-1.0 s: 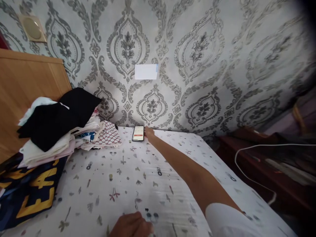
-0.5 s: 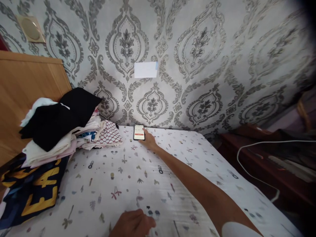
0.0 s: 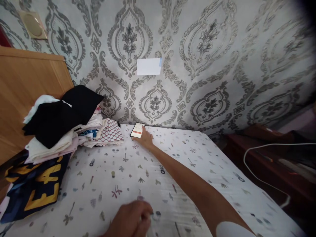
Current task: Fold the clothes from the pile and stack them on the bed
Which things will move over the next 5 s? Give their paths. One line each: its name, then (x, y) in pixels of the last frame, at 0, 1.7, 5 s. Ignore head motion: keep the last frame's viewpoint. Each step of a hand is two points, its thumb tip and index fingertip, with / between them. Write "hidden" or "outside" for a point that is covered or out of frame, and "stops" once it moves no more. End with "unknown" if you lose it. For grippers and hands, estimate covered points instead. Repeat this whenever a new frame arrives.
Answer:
black T-shirt: (83, 101) (83, 101) (142, 209)
left hand: (145, 205)/(148, 207) (86, 129)/(85, 129) (98, 177)/(93, 177)
right hand: (134, 137)/(142, 126) (145, 166)/(141, 155) (218, 222)/(206, 183)

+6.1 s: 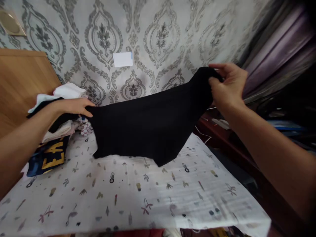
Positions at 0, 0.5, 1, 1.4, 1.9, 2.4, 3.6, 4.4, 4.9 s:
black T-shirt: (146, 128) (138, 135) (144, 155) (143, 156) (140, 158) (145, 158) (141, 156) (139, 144) (145, 152)
left hand: (100, 93)/(100, 94) (79, 142)/(87, 136) (98, 157)/(98, 159) (121, 136)/(121, 134) (106, 137)/(106, 134) (141, 127)/(142, 126) (137, 131)/(136, 126) (153, 169)/(159, 160) (132, 180)/(135, 169)
right hand: (208, 77)/(207, 67) (214, 133)/(210, 131) (193, 152)/(188, 153) (164, 130)/(166, 129) (170, 125)/(169, 121) (162, 121)/(163, 121) (170, 124)/(169, 124) (200, 162)/(202, 165) (202, 168)/(202, 163)

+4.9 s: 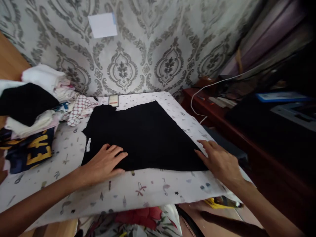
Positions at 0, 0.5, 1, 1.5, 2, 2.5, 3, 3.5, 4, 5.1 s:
black T-shirt: (138, 137) (136, 137) (132, 146) (137, 143) (135, 144) (133, 144) (130, 144) (128, 143) (134, 145) (138, 147)
left hand: (124, 167)/(128, 155) (103, 141)/(107, 135) (59, 236)/(75, 224) (104, 154)/(109, 143) (110, 126)/(112, 120) (102, 121)/(103, 116) (113, 167)/(118, 153) (168, 191)/(175, 171) (149, 180)/(156, 159) (102, 107)/(101, 106)
right hand: (196, 147)/(196, 142) (137, 164)/(134, 159) (158, 179)/(153, 182) (119, 196)/(106, 189) (117, 140)/(111, 136) (153, 107)/(152, 103) (189, 148)/(186, 139) (202, 157)/(206, 161) (183, 145)/(180, 137) (149, 103)/(146, 101)

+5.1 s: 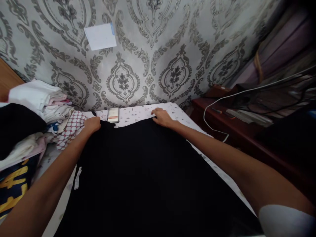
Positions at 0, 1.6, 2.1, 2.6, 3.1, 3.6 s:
black T-shirt: (141, 174) (134, 196) (139, 192) (142, 193) (143, 194) (140, 197)
left hand: (98, 124)/(98, 122) (77, 176)/(76, 173) (80, 194)/(85, 197) (111, 159)/(108, 146) (78, 153)/(79, 153) (93, 166)/(96, 154)
right hand: (153, 118)/(150, 115) (180, 139)/(173, 138) (183, 143)/(175, 142) (152, 140)/(150, 131) unknown

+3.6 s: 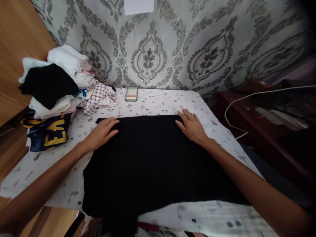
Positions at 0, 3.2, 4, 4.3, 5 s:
black T-shirt: (151, 161) (155, 142) (155, 141) stops
left hand: (117, 130)/(119, 122) (108, 142)/(105, 131) (115, 117)/(111, 123) (112, 131)/(114, 123) (110, 124)/(113, 120)
right hand: (176, 121)/(177, 112) (212, 145)/(213, 143) (129, 139)/(123, 132) (127, 133)/(127, 128) (133, 132)/(129, 124)

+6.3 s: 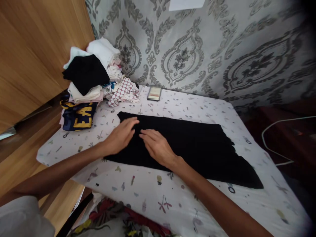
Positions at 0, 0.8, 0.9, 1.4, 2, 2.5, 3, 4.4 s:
black T-shirt: (180, 145) (175, 146) (175, 146) (175, 145) (173, 145) (169, 147) (162, 145) (158, 142)
left hand: (132, 130)/(138, 123) (118, 114)/(122, 112) (118, 114)/(122, 111) (119, 114)/(123, 112) (119, 141)/(109, 143) (108, 158)/(108, 154) (155, 136)/(155, 124) (225, 149)/(218, 134)
right hand: (145, 141)/(137, 136) (167, 133)/(161, 126) (168, 131)/(163, 126) (167, 130)/(164, 129) (167, 131)/(163, 130) (168, 131)/(162, 129) (184, 133)/(186, 124) (229, 144)/(241, 150)

